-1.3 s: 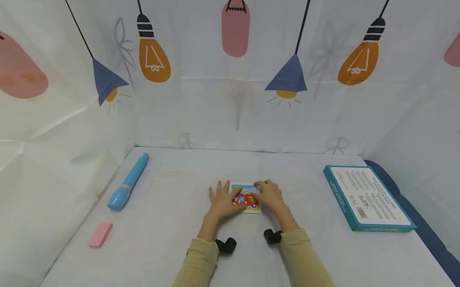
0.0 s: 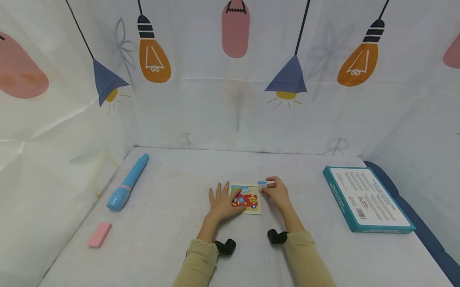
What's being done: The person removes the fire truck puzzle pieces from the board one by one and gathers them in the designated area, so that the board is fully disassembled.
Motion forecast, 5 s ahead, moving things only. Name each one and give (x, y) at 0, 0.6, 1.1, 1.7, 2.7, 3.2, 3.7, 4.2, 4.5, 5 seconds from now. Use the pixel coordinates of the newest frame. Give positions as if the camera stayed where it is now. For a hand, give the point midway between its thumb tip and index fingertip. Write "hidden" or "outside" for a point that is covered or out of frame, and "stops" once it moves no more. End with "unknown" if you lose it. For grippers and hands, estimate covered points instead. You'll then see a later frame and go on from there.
blue sky corner puzzle piece with red tab: (262, 185) (271, 186) (282, 186) (295, 186) (312, 191) stops
right hand: (266, 186) (275, 188) (287, 186) (300, 188) (317, 194) (319, 196) (309, 190) (290, 187) (280, 187) (267, 187)

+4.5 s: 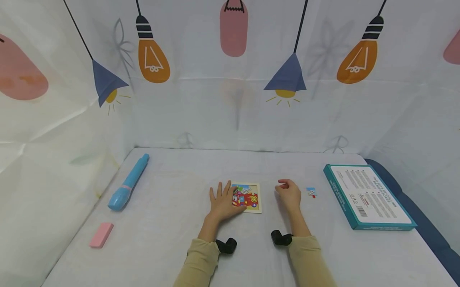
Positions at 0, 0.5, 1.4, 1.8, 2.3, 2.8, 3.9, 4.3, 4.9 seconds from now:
blue puzzle piece with ladder and green tab: (245, 187) (245, 187) (245, 187) (246, 187) (246, 187) (254, 181) (284, 183) (291, 184) (296, 188)
right hand: (280, 186) (268, 186) (249, 192) (248, 191) (249, 188) (258, 183) (290, 185) (298, 187) (304, 190)

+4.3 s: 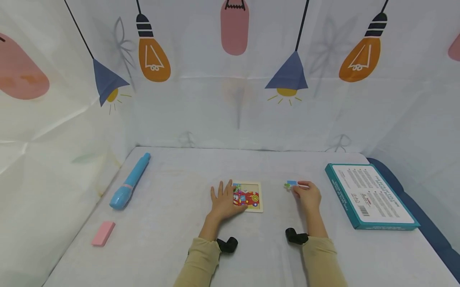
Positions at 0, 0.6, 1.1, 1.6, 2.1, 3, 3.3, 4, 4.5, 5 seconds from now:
blue puzzle piece with ladder and green tab: (292, 183) (297, 188) (301, 188) stops
right hand: (299, 186) (306, 189) (312, 191) (311, 190) (290, 184) (257, 185) (247, 187) (240, 192) (238, 192) (241, 185)

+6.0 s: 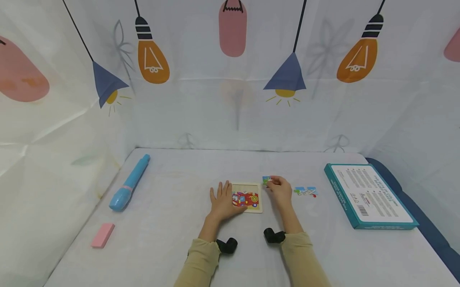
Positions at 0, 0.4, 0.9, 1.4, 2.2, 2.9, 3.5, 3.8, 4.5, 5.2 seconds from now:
green tree corner puzzle piece: (267, 180) (276, 182) (281, 184) (288, 186) (291, 188) hidden hidden (291, 189) stops
red puzzle piece with yellow hose reel: (254, 198) (254, 198) (254, 198) (254, 198) (254, 198) (254, 198) (254, 198) (254, 198) (254, 197) (264, 190)
right hand: (271, 181) (281, 183) (287, 185) (294, 188) (299, 190) (283, 186) (269, 187) (261, 193) (257, 199) (269, 192)

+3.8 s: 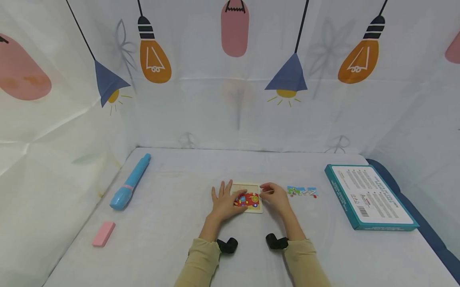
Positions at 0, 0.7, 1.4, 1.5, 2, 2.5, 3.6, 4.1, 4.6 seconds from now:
red puzzle piece with yellow hose reel: (254, 199) (255, 197) (265, 190) (267, 190) (278, 190) (293, 190) (312, 199) stops
right hand: (262, 193) (258, 199) (269, 192) (271, 192) (284, 191) (301, 192) (321, 201) (322, 204) (317, 197)

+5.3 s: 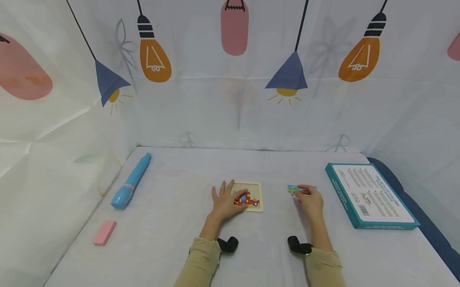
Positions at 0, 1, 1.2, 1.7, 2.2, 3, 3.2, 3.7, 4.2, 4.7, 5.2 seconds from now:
red puzzle piece with blue truck window: (245, 197) (245, 197) (245, 197) (245, 197) (245, 197) (252, 192) (259, 191) (273, 192) (289, 195) (298, 196) (303, 198)
right hand: (300, 191) (272, 190) (269, 189) (259, 192) (246, 196) (255, 189) (262, 188) (278, 189) (295, 193) (305, 195) (309, 198)

